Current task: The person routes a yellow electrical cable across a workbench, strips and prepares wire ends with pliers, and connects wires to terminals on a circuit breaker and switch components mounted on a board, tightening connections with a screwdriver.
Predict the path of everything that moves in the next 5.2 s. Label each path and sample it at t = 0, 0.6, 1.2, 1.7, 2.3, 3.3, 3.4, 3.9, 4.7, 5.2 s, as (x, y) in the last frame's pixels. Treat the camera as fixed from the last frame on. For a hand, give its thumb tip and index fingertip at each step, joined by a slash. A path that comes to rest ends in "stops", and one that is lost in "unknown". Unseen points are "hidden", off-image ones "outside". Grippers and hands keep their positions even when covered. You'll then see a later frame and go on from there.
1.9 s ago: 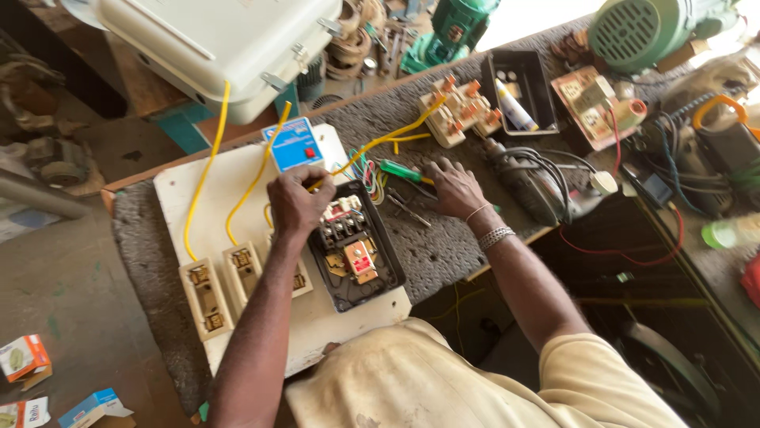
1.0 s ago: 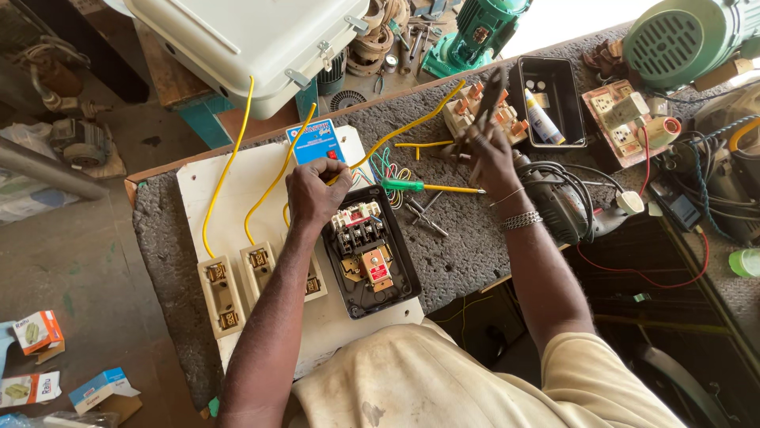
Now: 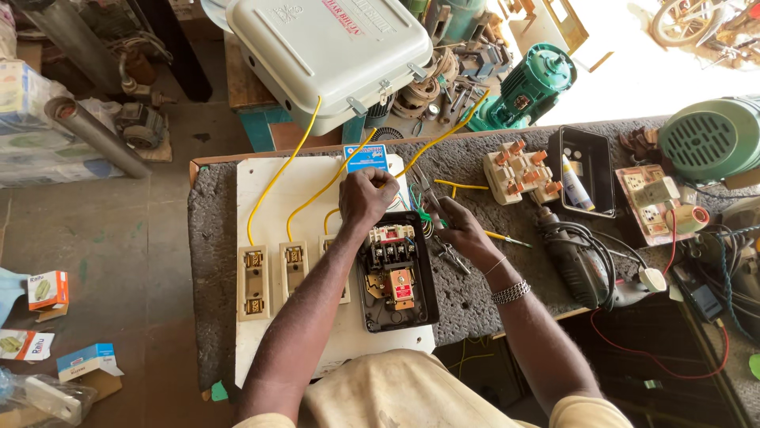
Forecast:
metal pliers: (429, 200) (423, 197) (424, 199) (432, 213) (428, 223) (427, 217) (426, 216) (425, 220) (426, 215) (461, 222)
yellow wire: (397, 176) (400, 182) (402, 183) (376, 202) (355, 208) (362, 209) (360, 209) (364, 212) (365, 206) (348, 203)
left hand: (394, 181)/(390, 183) (397, 186)/(392, 188) (400, 188)/(394, 190) (371, 189)/(372, 185) (337, 210)/(336, 207) (344, 215)/(332, 216) (344, 215)/(332, 216) (351, 215)/(336, 218) (356, 211)/(341, 215) (344, 208)/(335, 206)
right hand: (430, 222)/(427, 212) (424, 215)/(422, 207) (430, 223)/(433, 205) (433, 235)/(437, 228) (436, 247)/(438, 237) (426, 248)/(435, 237) (420, 244)/(434, 233) (420, 243)/(421, 244) (430, 239)/(433, 257) (461, 240)/(451, 246)

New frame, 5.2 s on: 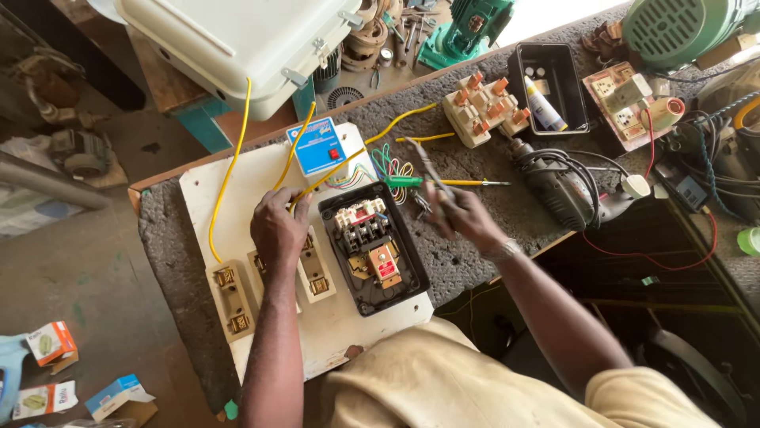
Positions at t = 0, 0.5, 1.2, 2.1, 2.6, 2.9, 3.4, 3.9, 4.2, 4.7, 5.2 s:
metal pliers: (432, 178) (463, 164) (466, 158) (466, 158) (466, 158) (466, 158) (466, 158) (457, 154) (452, 147) (418, 209) (333, 176)
yellow wire: (309, 190) (287, 174) (270, 172) (268, 173) (278, 174) (278, 174) (278, 174) (278, 174) (284, 117) (320, 243) (300, 164)
short yellow wire piece: (399, 119) (399, 119) (390, 128) (501, 347) hidden hidden hidden hidden hidden hidden hidden
left hand: (309, 194)/(299, 195) (284, 196)/(274, 193) (273, 190)/(264, 190) (250, 206)/(231, 189) (256, 251)/(234, 242) (257, 301)/(240, 293) (285, 305)/(276, 296) (291, 247)/(281, 241) (288, 122)/(276, 117) (346, 228)/(342, 222) (309, 162)/(307, 157)
right hand: (438, 195)/(430, 203) (461, 190)/(476, 163) (397, 124)/(387, 119) (499, 365)/(504, 362) (571, 241)/(587, 225) (457, 215)/(455, 193) (418, 200)/(425, 174) (464, 174)/(476, 157) (465, 162)/(476, 156) (440, 267)/(418, 250) (375, 214)/(339, 184)

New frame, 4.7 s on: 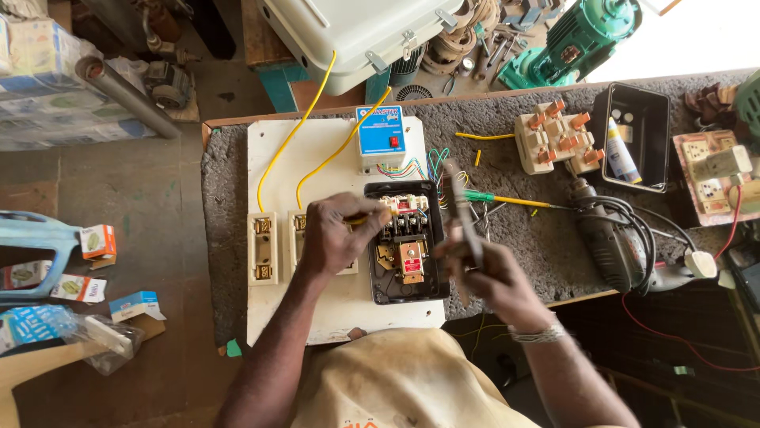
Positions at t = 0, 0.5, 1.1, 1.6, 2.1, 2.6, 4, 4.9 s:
metal pliers: (461, 216) (389, 159) (382, 145) (383, 140) (389, 142) (409, 150) (389, 144) (393, 149)
yellow wire: (359, 220) (363, 140) (354, 132) (357, 131) (357, 129) (389, 152) (330, 190) (372, 141)
left hand: (385, 214)/(383, 208) (369, 143)/(368, 137) (368, 134)/(365, 136) (367, 133)/(365, 131) (369, 135)/(370, 135) (389, 161)/(393, 159) (376, 137)/(368, 141) (402, 159)/(385, 142)
right hand: (464, 280)/(448, 257) (418, 209)/(391, 171) (410, 175)/(395, 161) (425, 191)/(388, 156) (433, 180)/(410, 158) (431, 150)/(421, 142) (432, 185)/(416, 164) (420, 160)/(412, 148)

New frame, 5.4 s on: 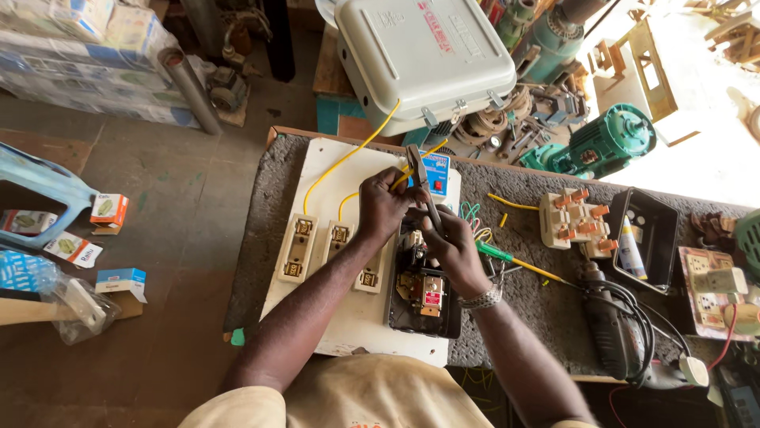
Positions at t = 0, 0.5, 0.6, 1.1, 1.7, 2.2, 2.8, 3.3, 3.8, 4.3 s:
metal pliers: (424, 188) (508, 180) (522, 196) (539, 246) (406, 159) (437, 162) (432, 215) (429, 203) (442, 209) (440, 195)
yellow wire: (400, 180) (412, 165) stops
yellow wire: (349, 197) (349, 197) (349, 197) (300, 153) (338, 235) (374, 210) (390, 210) (331, 205) (405, 208) (349, 197)
left hand: (427, 194)/(401, 198) (385, 163)/(393, 169) (373, 160)/(376, 161) (302, 157)/(322, 160) (335, 237)/(356, 223) (381, 205)/(382, 196) (415, 201)/(411, 193) (407, 195)/(406, 194) (417, 215)/(423, 214) (419, 186)/(411, 188)
right hand: (422, 225)/(412, 218) (487, 203)/(473, 191) (502, 216)/(489, 202) (510, 278)/(507, 252) (408, 208)/(395, 184) (436, 199)/(424, 186) (442, 268)/(431, 223) (448, 246)/(443, 225) (457, 213)/(457, 205) (461, 243)/(452, 218)

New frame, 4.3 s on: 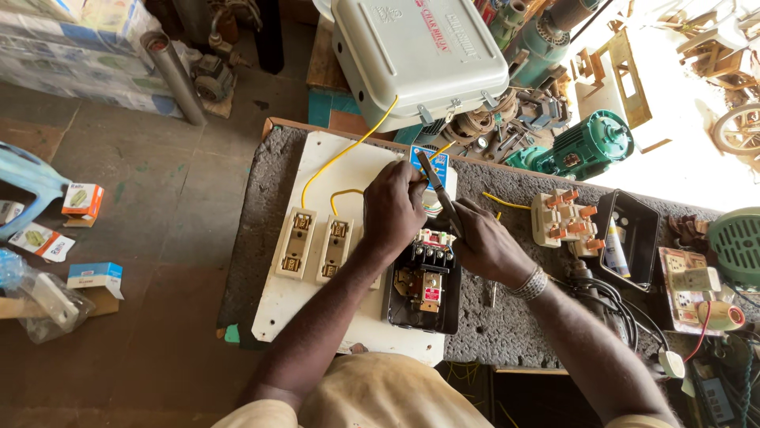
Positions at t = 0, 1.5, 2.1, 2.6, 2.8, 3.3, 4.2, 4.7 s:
metal pliers: (439, 193) (441, 200) (430, 185) (434, 189) (427, 197) (439, 185) (454, 165) (526, 222)
yellow wire: (354, 191) (349, 200) (402, 184) (415, 177) (408, 193) (420, 185) (403, 178) (380, 197)
left hand: (420, 182)/(413, 185) (423, 219)/(427, 194) (439, 195)/(404, 198) (420, 183)/(412, 177) (409, 194)/(417, 191) (421, 204)/(426, 185) (433, 182)/(396, 196) (362, 142)/(347, 136)
right hand: (460, 240)/(451, 215) (464, 204)/(460, 203) (423, 228)/(412, 217) (422, 226)/(415, 210) (421, 211)/(430, 190) (442, 196)/(452, 189) (424, 203)/(417, 188) (521, 244)/(498, 218)

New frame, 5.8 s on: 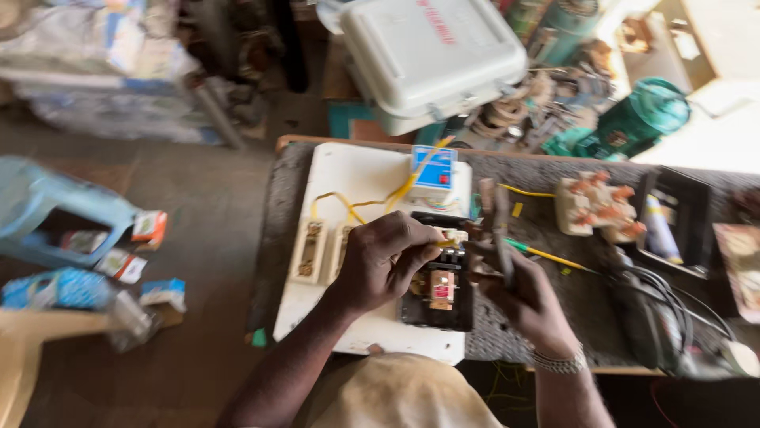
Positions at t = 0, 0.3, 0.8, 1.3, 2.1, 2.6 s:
yellow wire: (360, 220) (379, 208) stops
left hand: (433, 245)/(434, 234) (476, 221)/(481, 206) (473, 222)/(473, 213) (470, 228)/(478, 223) (481, 220)/(474, 215) (468, 245)/(467, 239)
right hand: (484, 288)/(475, 247) (501, 305)/(480, 238) (507, 293)/(476, 245) (502, 234)/(497, 208) (507, 265)/(496, 253) (491, 241)/(504, 225)

